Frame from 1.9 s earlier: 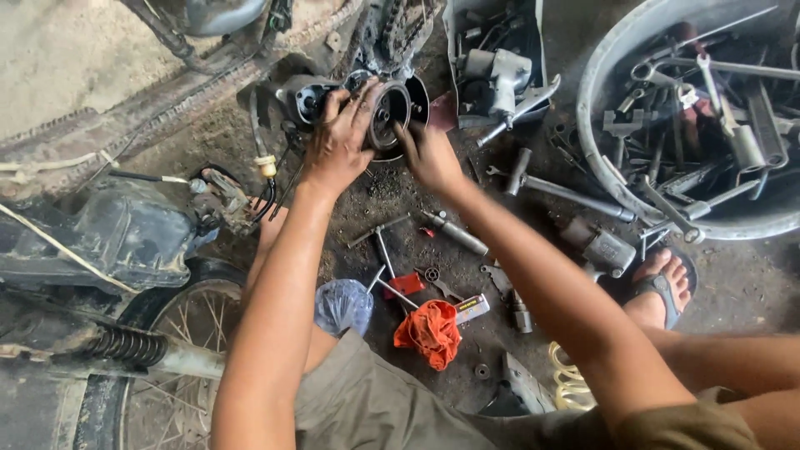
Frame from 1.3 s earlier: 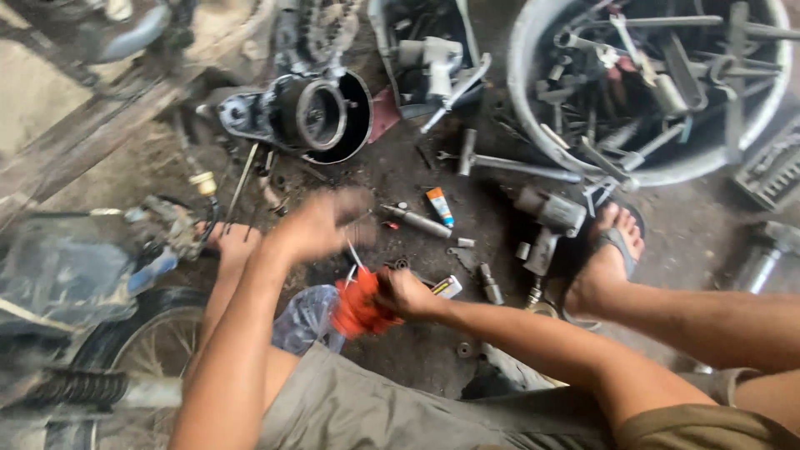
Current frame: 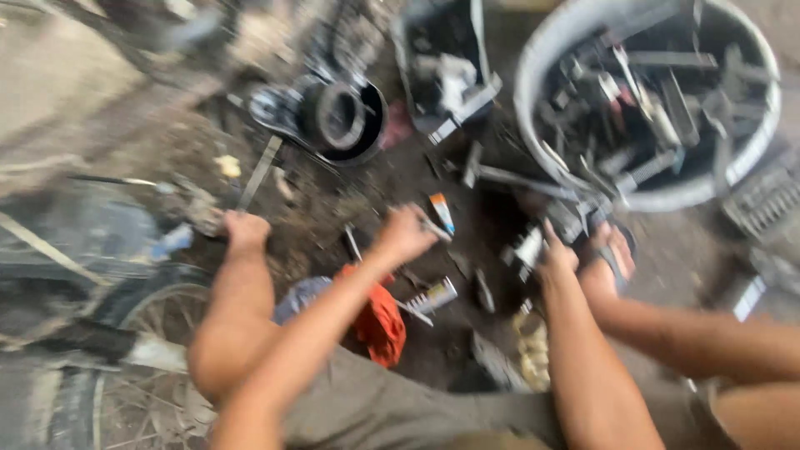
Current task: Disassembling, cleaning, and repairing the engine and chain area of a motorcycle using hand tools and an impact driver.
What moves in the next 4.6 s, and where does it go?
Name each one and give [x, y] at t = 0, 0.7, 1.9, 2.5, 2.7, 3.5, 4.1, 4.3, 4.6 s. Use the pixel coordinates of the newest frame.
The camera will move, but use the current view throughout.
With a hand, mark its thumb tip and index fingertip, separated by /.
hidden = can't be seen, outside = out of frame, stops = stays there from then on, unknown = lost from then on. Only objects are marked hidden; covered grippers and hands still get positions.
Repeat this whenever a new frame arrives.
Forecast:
large gray air impact wrench: [560, 222] [481, 225] [484, 211] [478, 209] [470, 215] [467, 163] [419, 146] [412, 139] [405, 160]
yellow coiled air hose: [531, 350] [532, 350] [513, 325] [516, 311] [504, 321] [485, 317] [468, 258] [515, 243] [540, 262]
short metal socket: [438, 231] hidden [456, 190] [452, 187] [445, 181] [405, 146] [349, 124] [338, 112] [349, 115]
left hand: [430, 237]/[429, 230] [470, 253]/[487, 223] [498, 230]/[503, 212] [493, 237]/[498, 210] [473, 222]/[474, 200] [356, 160]/[356, 156] [344, 127]/[342, 129] [341, 122]/[353, 118] [350, 122]/[372, 117]
right hand: [541, 220]/[550, 247] [507, 221]/[511, 241] [504, 234]/[516, 237] [501, 229]/[506, 232] [472, 224]/[483, 237] [445, 206]/[450, 213] [419, 205]/[423, 205] [412, 195]/[416, 192] [422, 205]/[426, 161]

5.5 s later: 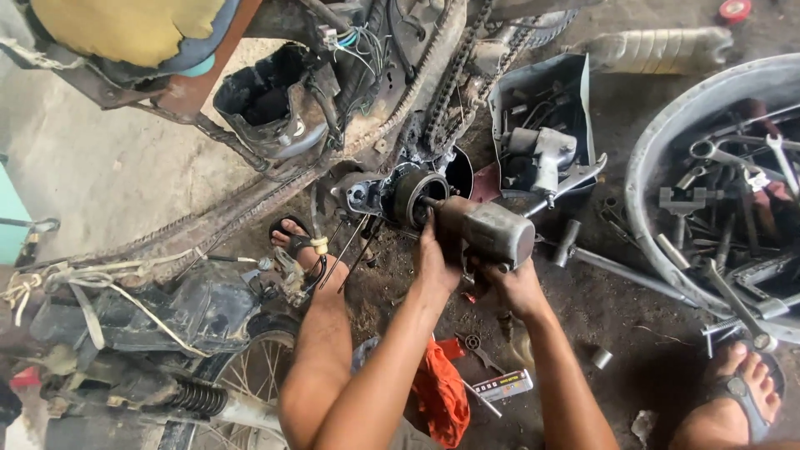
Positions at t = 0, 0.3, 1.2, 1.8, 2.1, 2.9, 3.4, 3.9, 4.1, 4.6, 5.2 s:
large gray air impact wrench: [485, 231] [486, 231] [481, 238] [481, 237] [480, 235] [468, 229] [650, 229] [698, 255] [694, 242] [688, 228] [701, 226]
yellow coiled air hose: [516, 340] hidden hidden hidden hidden [602, 418] [605, 395] [607, 376] [636, 405] [683, 416] [737, 358]
short metal socket: [426, 201] [424, 204] [422, 209] [422, 206] [420, 205] hidden hidden hidden [650, 199] [650, 195] [671, 179]
left hand: [430, 205]/[453, 207] [429, 240]/[416, 181] [419, 209]/[426, 175] [412, 198]/[424, 174] [410, 198]/[421, 175] [422, 222]/[444, 204] [606, 208]/[632, 188] [488, 368]/[489, 351] [470, 365]/[465, 351] [498, 350]/[510, 338] [467, 288]/[463, 280]
right hand: [468, 268]/[474, 250] [467, 266]/[472, 254] [466, 269]/[471, 267] [460, 267]/[468, 256] [460, 267]/[467, 261] [503, 281]/[506, 279] [678, 267]/[657, 273] [677, 237]/[675, 243] [645, 278]/[652, 284] [724, 276]/[721, 275] [754, 303]/[779, 312]

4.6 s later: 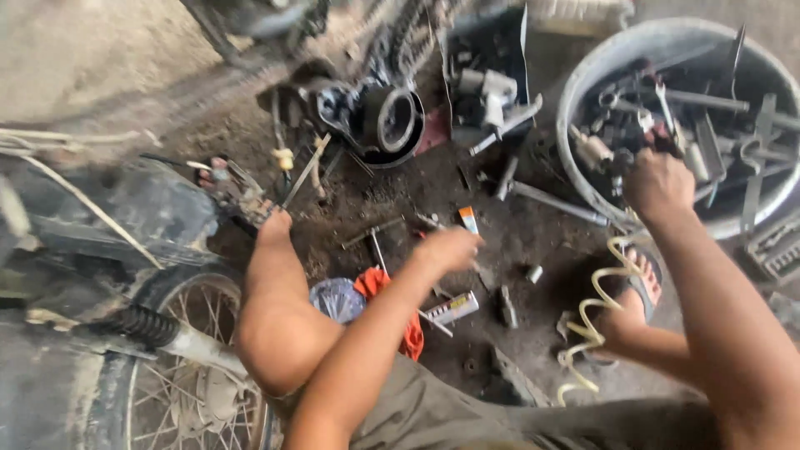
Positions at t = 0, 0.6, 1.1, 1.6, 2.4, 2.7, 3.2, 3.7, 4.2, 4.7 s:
orange rag: [390, 306] [390, 306] [390, 306] [390, 306] [390, 306] [390, 306] [390, 306] [390, 306] [389, 317] [398, 229]
yellow coiled air hose: [600, 306] [637, 256] stops
small sealant tube: [469, 221] [469, 221] [469, 220] [491, 145] [465, 163] [461, 171] [450, 186] [455, 183] [458, 211] [458, 211]
short metal socket: [576, 132] [592, 117] stops
left hand: [466, 260]/[474, 250] [425, 218]/[420, 213] [441, 215]/[436, 210] [441, 167]/[436, 166] [443, 191]/[435, 180] [434, 189]/[424, 179] [422, 202]/[420, 197] [404, 233]/[398, 211] [381, 256]/[373, 241] [388, 211]/[386, 206]
right hand: [645, 175]/[641, 177] [666, 192]/[681, 197] [469, 233]/[483, 221] [482, 140]/[482, 146] [447, 163]/[453, 174] [442, 166]/[449, 180] [433, 180]/[439, 195] [443, 195]/[455, 203] [400, 321]/[387, 300] [390, 225]/[397, 229]

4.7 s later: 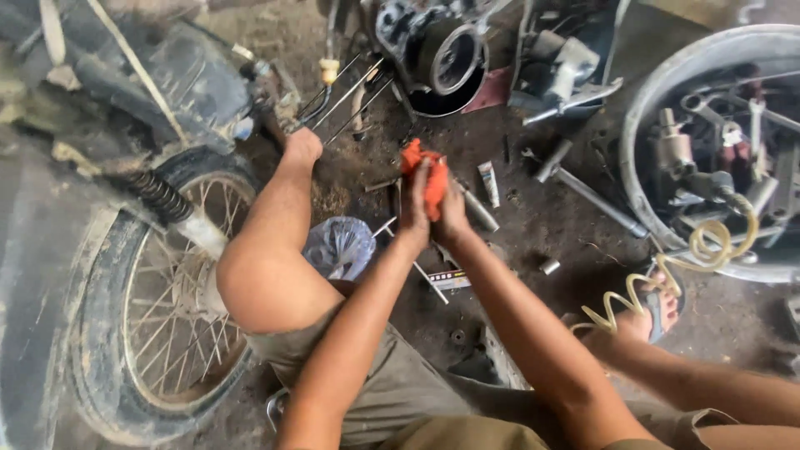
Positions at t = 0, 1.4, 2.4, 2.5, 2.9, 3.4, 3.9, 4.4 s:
orange rag: [428, 179] [469, 171] [480, 267] [480, 264] [475, 246] stops
left hand: [423, 153]/[421, 150] [482, 210]/[490, 204] [487, 265]/[495, 229] [488, 250]/[495, 221] [340, 101]/[336, 90] [328, 106]/[325, 104] [332, 95]/[326, 98] [336, 99]/[327, 98]
right hand: [420, 169]/[426, 177] [495, 157]/[492, 151] [536, 184]/[538, 188] [532, 183]/[533, 188] [426, 126]/[425, 127] [323, 54]/[337, 65] [327, 58]/[329, 59] [335, 62]/[330, 63]

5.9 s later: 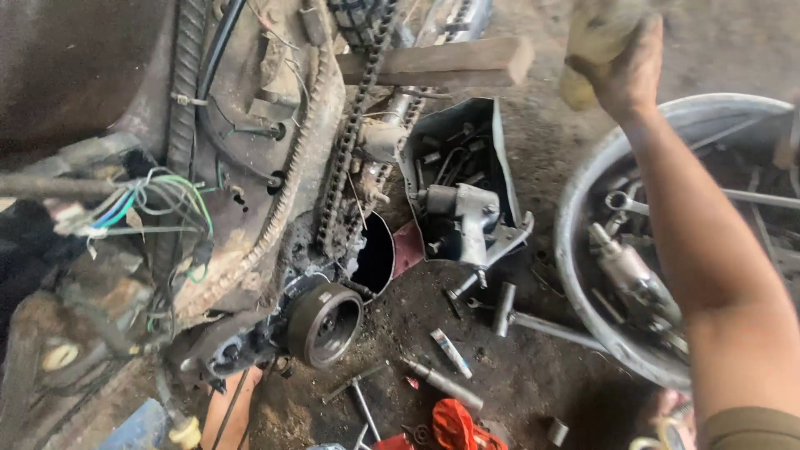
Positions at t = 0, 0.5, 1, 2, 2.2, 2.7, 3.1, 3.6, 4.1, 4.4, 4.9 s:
orange rag: [462, 427] [462, 427] [462, 427] [462, 427] [462, 427] [462, 427] [468, 442] [427, 411] [409, 425] [422, 405] [427, 408]
dirty plastic bottle: [602, 44] [503, 262] outside outside stops
left hand: [434, 440]/[443, 429] outside outside outside outside outside outside outside outside outside outside
right hand: [569, 61]/[631, 20] [526, 315]/[515, 273] outside outside outside outside outside outside outside outside outside

